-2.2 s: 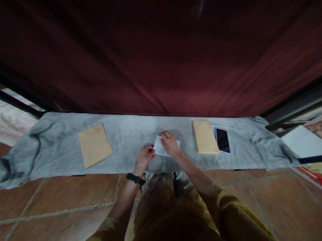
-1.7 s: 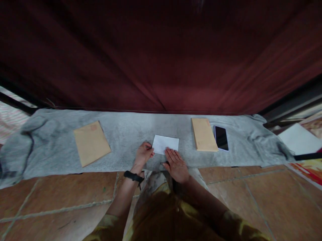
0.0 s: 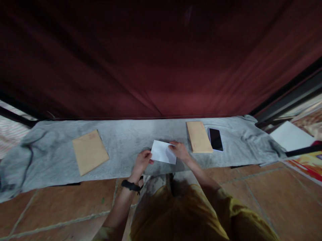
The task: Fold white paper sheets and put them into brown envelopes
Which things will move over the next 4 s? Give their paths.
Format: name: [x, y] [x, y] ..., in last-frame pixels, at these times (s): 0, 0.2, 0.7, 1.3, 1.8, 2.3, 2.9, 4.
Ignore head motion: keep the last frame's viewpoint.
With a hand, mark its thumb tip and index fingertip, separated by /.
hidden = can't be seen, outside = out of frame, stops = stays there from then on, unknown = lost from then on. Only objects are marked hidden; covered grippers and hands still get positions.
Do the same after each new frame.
brown envelope: [91, 152] [91, 152] [91, 152] [91, 152] [91, 152] [91, 152] [91, 152] [99, 151]
left hand: [153, 154]/[153, 155] [152, 154]/[153, 155] [151, 156]/[151, 154] [152, 155]/[151, 154] [154, 153]/[151, 151] [151, 150]/[152, 147] [162, 151]/[161, 150] [102, 158]/[93, 163]
right hand: [171, 146]/[168, 144] [164, 151]/[161, 145] [164, 168]/[163, 156] [164, 154]/[165, 146] [162, 162]/[163, 149] [171, 152]/[167, 152] [171, 153]/[168, 145] [167, 158]/[165, 149]

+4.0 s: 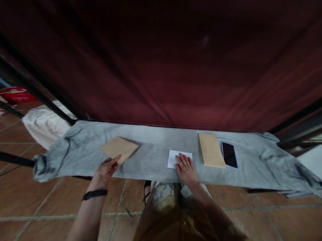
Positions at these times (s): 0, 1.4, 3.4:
brown envelope: [120, 149] [150, 160] [148, 161]
left hand: [122, 157]/[114, 160] [162, 174]/[163, 159] [159, 173]/[162, 150]
right hand: [178, 166]/[176, 157] [168, 161]/[166, 161] [170, 164]/[168, 157]

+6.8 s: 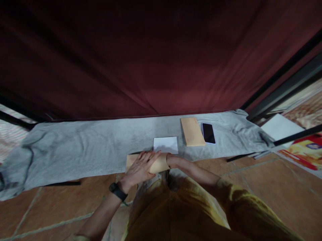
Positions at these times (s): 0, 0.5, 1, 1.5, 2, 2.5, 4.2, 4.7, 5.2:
folded white paper: [166, 145] [166, 145] [165, 145] [165, 145] [173, 146] [175, 147] [159, 155] [163, 151] [167, 150]
brown envelope: [147, 163] [142, 158] [133, 155] [132, 154] [133, 153] [135, 153] [142, 152] [145, 151] [150, 144]
left hand: [154, 172]/[160, 153] [148, 165]/[149, 144] [139, 161]/[137, 141] [139, 160]/[138, 141] [139, 160]/[139, 142] [141, 161]/[140, 141] [148, 163]/[144, 142] [150, 161]/[152, 142] [151, 154]/[159, 141]

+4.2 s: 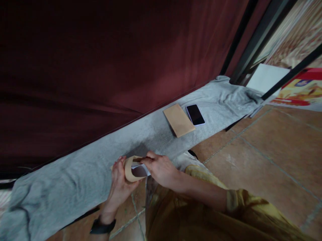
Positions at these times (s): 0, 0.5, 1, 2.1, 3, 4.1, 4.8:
folded white paper: [140, 170] [149, 158] [158, 152] hidden hidden hidden hidden
brown envelope: [129, 169] [133, 165] [139, 153] [139, 154] [149, 143] [149, 139] [149, 139]
left hand: [141, 175]/[125, 158] [143, 171]/[136, 154] [144, 162]/[146, 146] [154, 169]/[153, 157] [156, 163]/[155, 153] [154, 162]/[156, 155] [158, 161]/[161, 156]
right hand: [146, 168]/[142, 166] [152, 158]/[150, 156] [159, 152]/[157, 152] [160, 142]/[159, 142] unknown

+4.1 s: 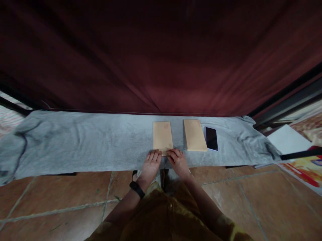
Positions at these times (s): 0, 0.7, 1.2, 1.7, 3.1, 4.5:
left hand: [158, 160]/[163, 155] [162, 161]/[165, 158] [158, 159]/[163, 156] [157, 155]/[158, 154] [167, 167]/[168, 156] [162, 167]/[163, 156]

